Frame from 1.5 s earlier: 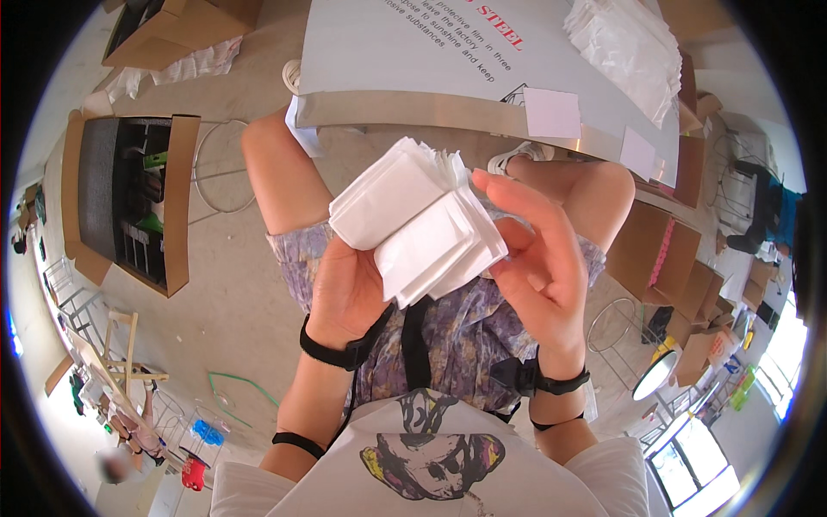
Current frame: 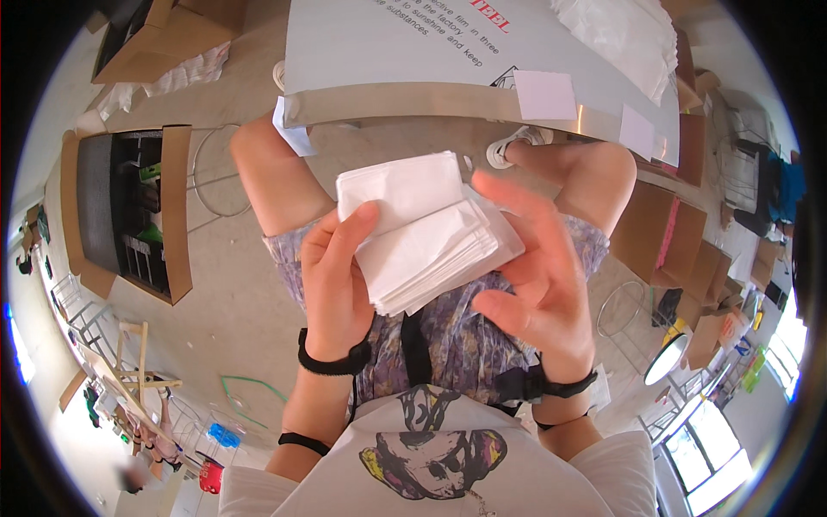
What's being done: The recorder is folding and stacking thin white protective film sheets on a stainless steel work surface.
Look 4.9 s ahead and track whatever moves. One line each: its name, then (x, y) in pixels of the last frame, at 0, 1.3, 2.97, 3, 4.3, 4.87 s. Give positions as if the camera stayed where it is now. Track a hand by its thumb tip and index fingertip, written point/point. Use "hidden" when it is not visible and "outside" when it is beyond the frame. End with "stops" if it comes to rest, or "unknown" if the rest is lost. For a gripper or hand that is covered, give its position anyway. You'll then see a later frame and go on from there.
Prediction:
stack of white film sheets: (424, 233) (478, 218) (622, 185) (614, 186) (449, 289) (455, 263)
white film sheet: hidden hidden hidden hidden (488, 282) (511, 307)
left hand: (366, 211)/(384, 201) (391, 173)/(421, 168) (610, 241)/(607, 163) (595, 240)/(593, 166) (436, 329)/(437, 314) (427, 297)/(435, 284)
right hand: (485, 282)/(499, 177) (539, 247)/(537, 219) (633, 209)/(630, 182) (630, 207)/(625, 180) (511, 273)/(510, 250) (595, 274)/(587, 263)

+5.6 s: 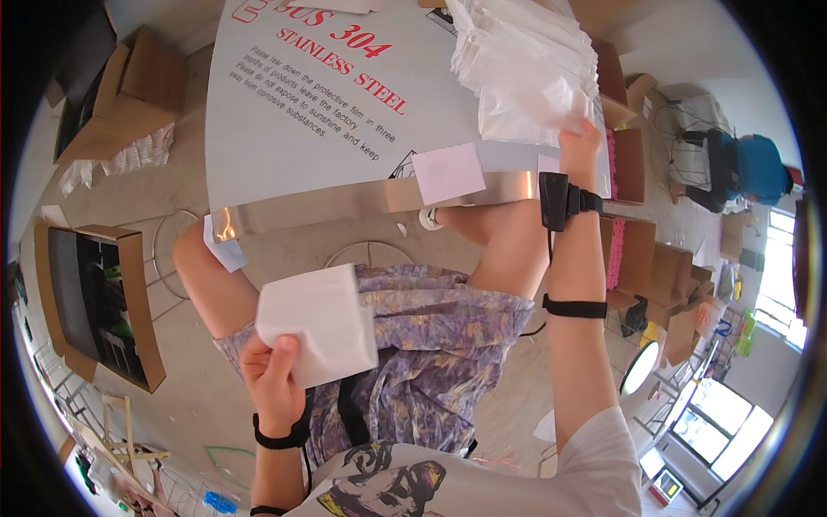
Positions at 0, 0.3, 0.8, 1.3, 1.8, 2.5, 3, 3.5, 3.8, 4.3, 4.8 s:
stack of white film sheets: (319, 323) (390, 315) (376, 331) (344, 355) (340, 361) (316, 346) (328, 357) (324, 350) (317, 351) (327, 354) (313, 350)
white film sheet: (530, 110) (550, 117) (538, 126) stops
left hand: (278, 342)/(284, 331) (360, 329)/(367, 314) (368, 369)/(364, 353) (320, 383)/(334, 363) (316, 384)/(329, 367) (273, 368)/(297, 348) (302, 371)/(306, 354) (283, 367)/(294, 346) (275, 366)/(287, 349) (301, 367)/(304, 349) (268, 364)/(285, 352)
right hand: (579, 91)/(574, 96) (590, 106)/(595, 113) (435, 314)/(421, 282) (367, 385)/(359, 358) (387, 365)/(395, 357) (385, 378)/(391, 367) (371, 375)/(394, 351) (385, 364)/(392, 354) (386, 378)/(389, 370) (377, 375)/(394, 353) (386, 386)/(386, 381)

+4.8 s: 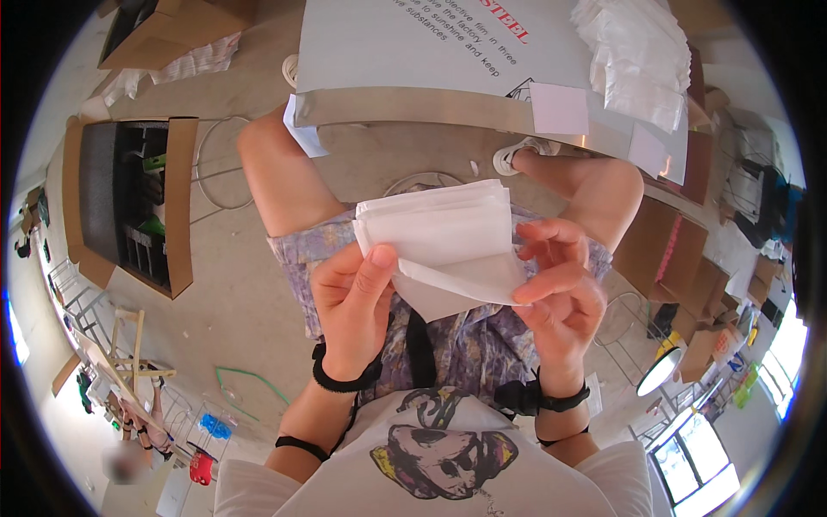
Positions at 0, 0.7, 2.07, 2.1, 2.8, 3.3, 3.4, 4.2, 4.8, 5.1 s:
stack of white film sheets: (437, 243) (454, 245) (477, 135) (481, 131) (472, 226) (351, 229) (347, 225) (414, 255) (417, 259) (421, 258)
white film sheet: (465, 282) (452, 291) (635, 110) (636, 109) (642, 96) stops
left hand: (369, 255)/(394, 242) (388, 227)/(421, 227) (405, 124)/(445, 136) (410, 120)/(450, 132) (430, 265)/(444, 214) (341, 262)/(359, 232) (334, 256)/(353, 230) (392, 289)/(407, 258) (405, 296)/(406, 264) (409, 297)/(410, 265)
right hand: (512, 301)/(518, 292) (513, 265)/(507, 238) (674, 123)/(679, 131) (673, 121)/(682, 131) (505, 244)/(496, 210) (448, 313)/(450, 327) (448, 327)/(449, 338) (464, 282)/(493, 230) (472, 291)/(486, 267) (470, 287)/(474, 262)

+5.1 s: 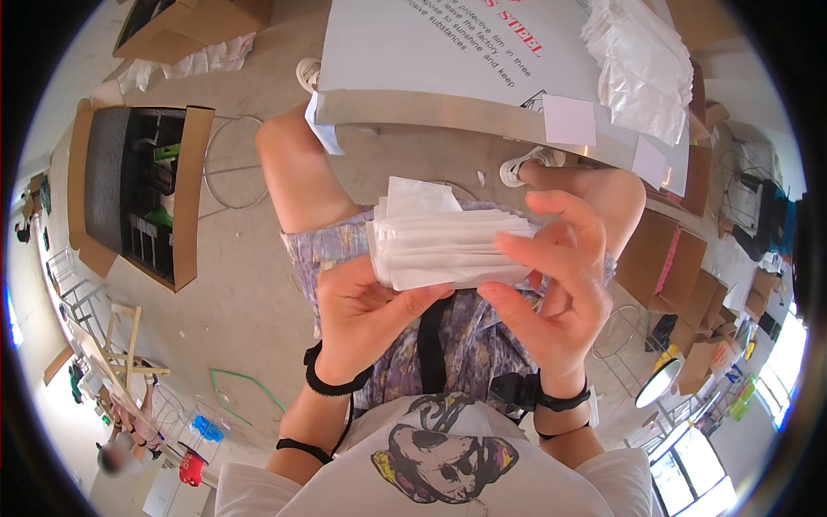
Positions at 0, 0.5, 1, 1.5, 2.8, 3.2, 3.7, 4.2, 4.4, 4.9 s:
left hand: (434, 287)/(435, 256) (403, 264)/(415, 240) (431, 275)/(431, 249) (418, 269)/(427, 249) (414, 268)/(425, 248) (425, 272)/(432, 254) (395, 264)/(413, 249) (434, 277)/(437, 253) (389, 257)/(409, 244) (442, 279)/(443, 252)
right hand: (494, 277)/(504, 248) (486, 332)/(492, 316) (497, 280)/(509, 269) (497, 311)/(518, 294) (491, 307)/(507, 298) (488, 304)/(527, 255) (496, 319)/(516, 311) (497, 295)/(520, 268) (492, 324)/(511, 305) (508, 294)/(547, 253)

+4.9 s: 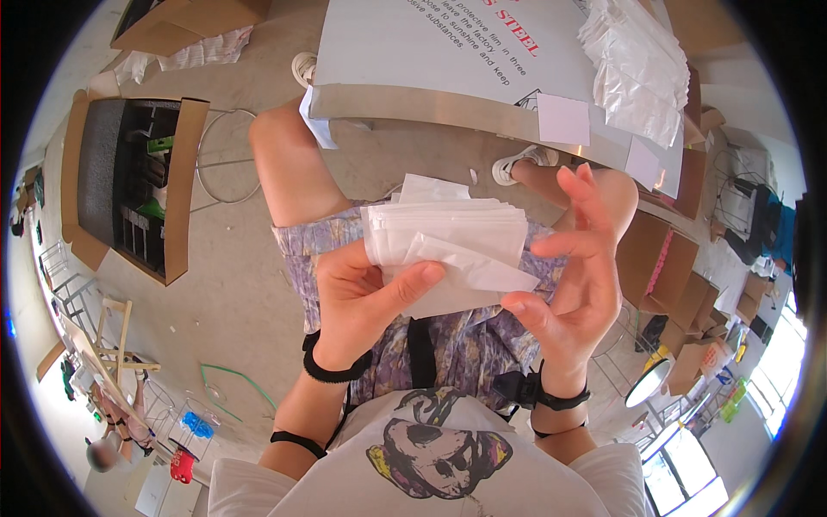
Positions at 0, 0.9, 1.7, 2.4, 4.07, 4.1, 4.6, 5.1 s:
left hand: (433, 271)/(434, 245) (426, 266)/(428, 245) (383, 247)/(416, 238) unknown
right hand: (498, 287)/(538, 247) (493, 290)/(531, 263) (484, 347)/(515, 305) (501, 289)/(524, 275) (509, 316)/(527, 303) (508, 317)/(528, 298) (500, 285)/(531, 274) (490, 313)/(534, 268)

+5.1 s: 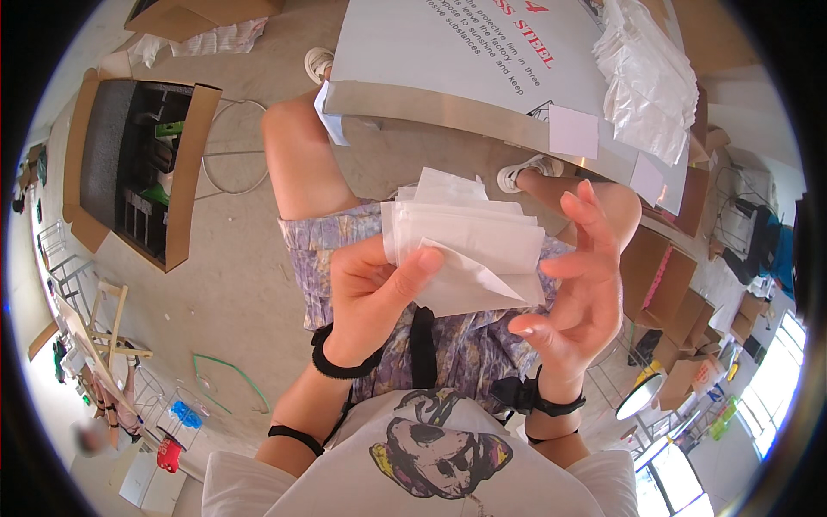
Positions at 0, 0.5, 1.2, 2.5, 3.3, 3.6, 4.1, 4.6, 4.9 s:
stack of white film sheets: (463, 249) (462, 255) (458, 249) (461, 255) (458, 255) (450, 261) (463, 267) (460, 257) (458, 244)
white film sheet: hidden hidden hidden hidden hidden (447, 239) (467, 244) (559, 158) (591, 92)
left hand: (422, 256)/(443, 245) (413, 255)/(432, 242) (434, 264)/(446, 242) (421, 264)/(444, 254) (381, 252)/(427, 245) (414, 268)/(426, 244) (459, 292)/(459, 246) (446, 270)/(417, 161) (441, 265)/(413, 167)
right hand: (501, 315)/(545, 274) (512, 345)/(537, 291) (513, 288)/(536, 286) (509, 335)/(542, 265) (505, 312)/(524, 302) (491, 363)/(522, 301) (500, 275)/(520, 262) (595, 159)/(596, 148) (655, 109)/(650, 100)

